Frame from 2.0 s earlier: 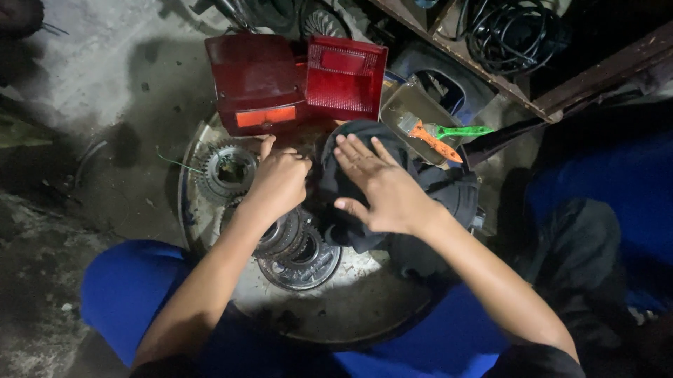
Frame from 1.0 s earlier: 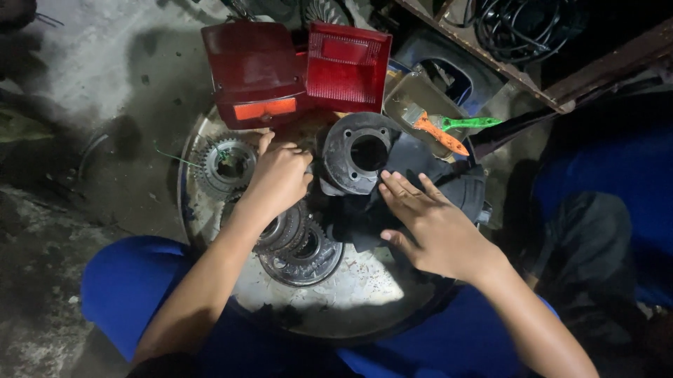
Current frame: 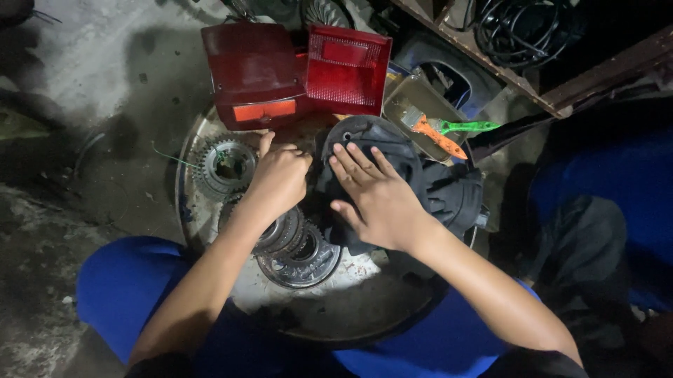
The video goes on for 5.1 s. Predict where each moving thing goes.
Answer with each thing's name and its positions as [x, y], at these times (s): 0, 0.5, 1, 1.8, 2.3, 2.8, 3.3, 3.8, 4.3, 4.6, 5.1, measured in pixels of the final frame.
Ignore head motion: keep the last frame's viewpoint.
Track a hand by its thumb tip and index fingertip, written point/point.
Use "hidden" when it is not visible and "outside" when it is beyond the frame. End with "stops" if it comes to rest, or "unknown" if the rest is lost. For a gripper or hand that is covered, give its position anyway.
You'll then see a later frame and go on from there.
dark grey cloth rag: [405, 191] [400, 201] [400, 197] [419, 206] [419, 211] [411, 207] [407, 200] [422, 207] [416, 209] [407, 216] [401, 209]
right hand: [332, 206]/[332, 159] [360, 157]/[375, 121] [329, 176]/[341, 128] [368, 239]/[379, 181] [357, 192]/[371, 136] [340, 185]/[347, 135] [324, 232]/[330, 167] [356, 247]/[357, 195] [377, 210]/[384, 161] [362, 187]/[372, 136] [346, 186]/[356, 130]

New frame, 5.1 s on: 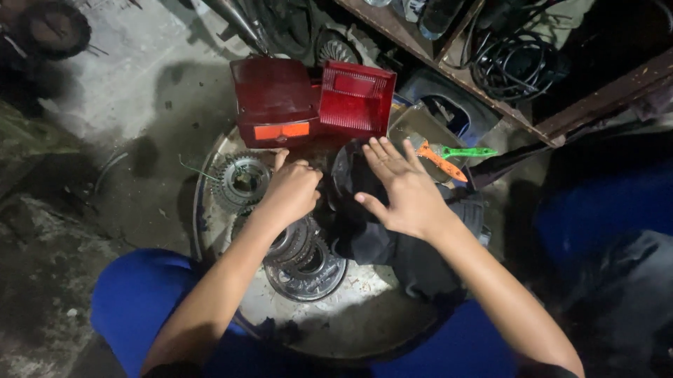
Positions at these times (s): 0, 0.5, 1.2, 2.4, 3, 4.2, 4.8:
right hand: [355, 198]/[365, 148] [352, 197]/[363, 152] [361, 258]/[364, 203] [334, 217]/[344, 167] [336, 237]/[348, 182] [337, 198]/[351, 155] [337, 193]/[351, 151]

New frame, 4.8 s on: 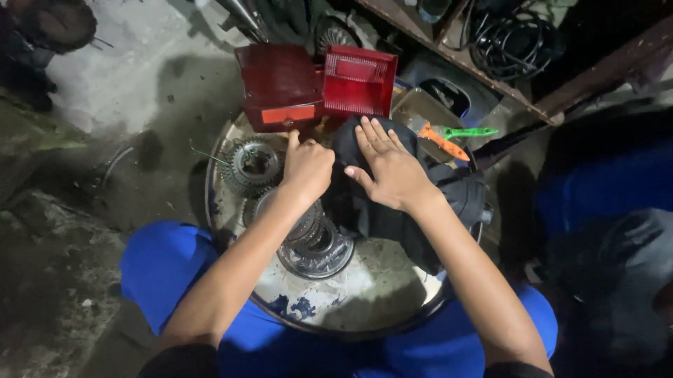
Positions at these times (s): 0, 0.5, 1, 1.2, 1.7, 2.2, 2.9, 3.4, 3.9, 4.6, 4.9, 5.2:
dark grey cloth rag: [408, 191] [407, 190] [408, 192] [409, 192] [417, 199] [418, 193] [420, 196] [414, 197] [404, 187] [420, 199] [407, 189] [408, 184]
right hand: [346, 171]/[358, 130] [344, 172]/[359, 130] [350, 166]/[358, 130] [355, 166]/[360, 130] [373, 186]/[383, 146] [375, 197]/[394, 153] [376, 231]/[390, 175] [380, 182]/[393, 139] [344, 193]/[344, 143] [386, 199]/[392, 156] [362, 180]/[364, 134] [347, 207]/[343, 157]

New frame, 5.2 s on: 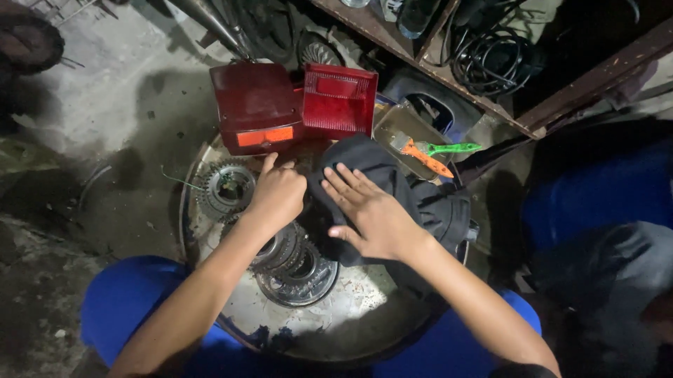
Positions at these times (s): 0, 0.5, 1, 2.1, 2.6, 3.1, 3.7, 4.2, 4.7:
dark grey cloth rag: [389, 210] [401, 218] [390, 214] [405, 221] [393, 213] [403, 212] [395, 222] [388, 219] [388, 209]
right hand: [326, 235]/[322, 183] [374, 241]/[371, 196] [341, 195]/[346, 150] [361, 225]/[370, 181] [322, 232]/[328, 171] [355, 260]/[358, 203] [342, 195]/[347, 151] [342, 186]/[346, 149] [330, 235]/[322, 185]

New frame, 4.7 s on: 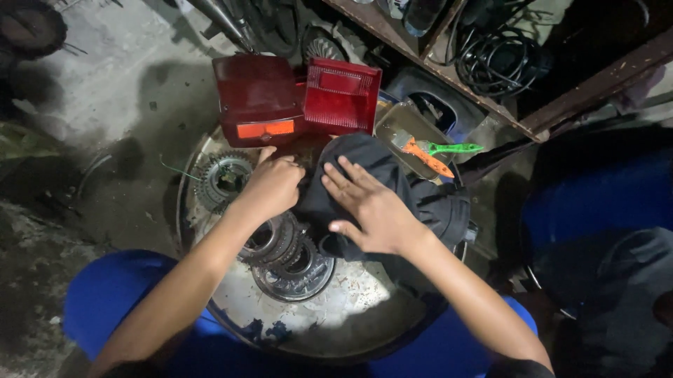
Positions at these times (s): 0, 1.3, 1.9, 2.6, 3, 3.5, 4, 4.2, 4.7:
dark grey cloth rag: [387, 206] [387, 208] [402, 215] [389, 214] [389, 205] [394, 204] [397, 210] [396, 216] [391, 205]
right hand: [327, 230]/[321, 179] [320, 222]/[321, 165] [358, 248]/[368, 193] [332, 189]/[344, 144] [315, 216]/[320, 162] [329, 252]/[333, 193] [349, 222]/[363, 173] [352, 199]/[363, 157] [324, 205]/[328, 159]

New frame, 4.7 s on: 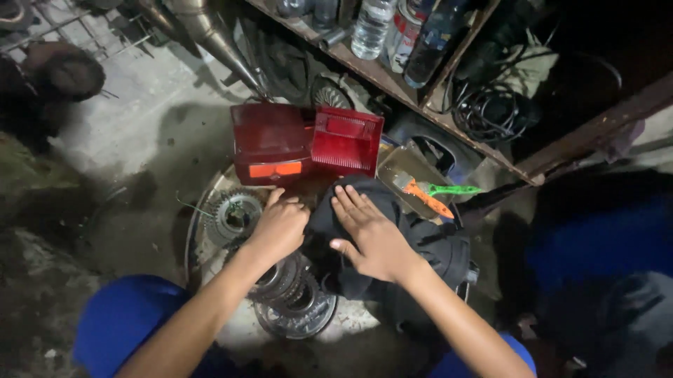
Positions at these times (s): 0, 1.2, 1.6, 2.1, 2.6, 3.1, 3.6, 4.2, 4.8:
right hand: [328, 244]/[332, 200] [348, 232]/[355, 192] [326, 262]/[327, 212] [343, 289]/[348, 236] [349, 234]/[362, 192] [324, 257]/[331, 208] [352, 283]/[360, 233] [344, 237]/[352, 195] [328, 282]/[331, 229]

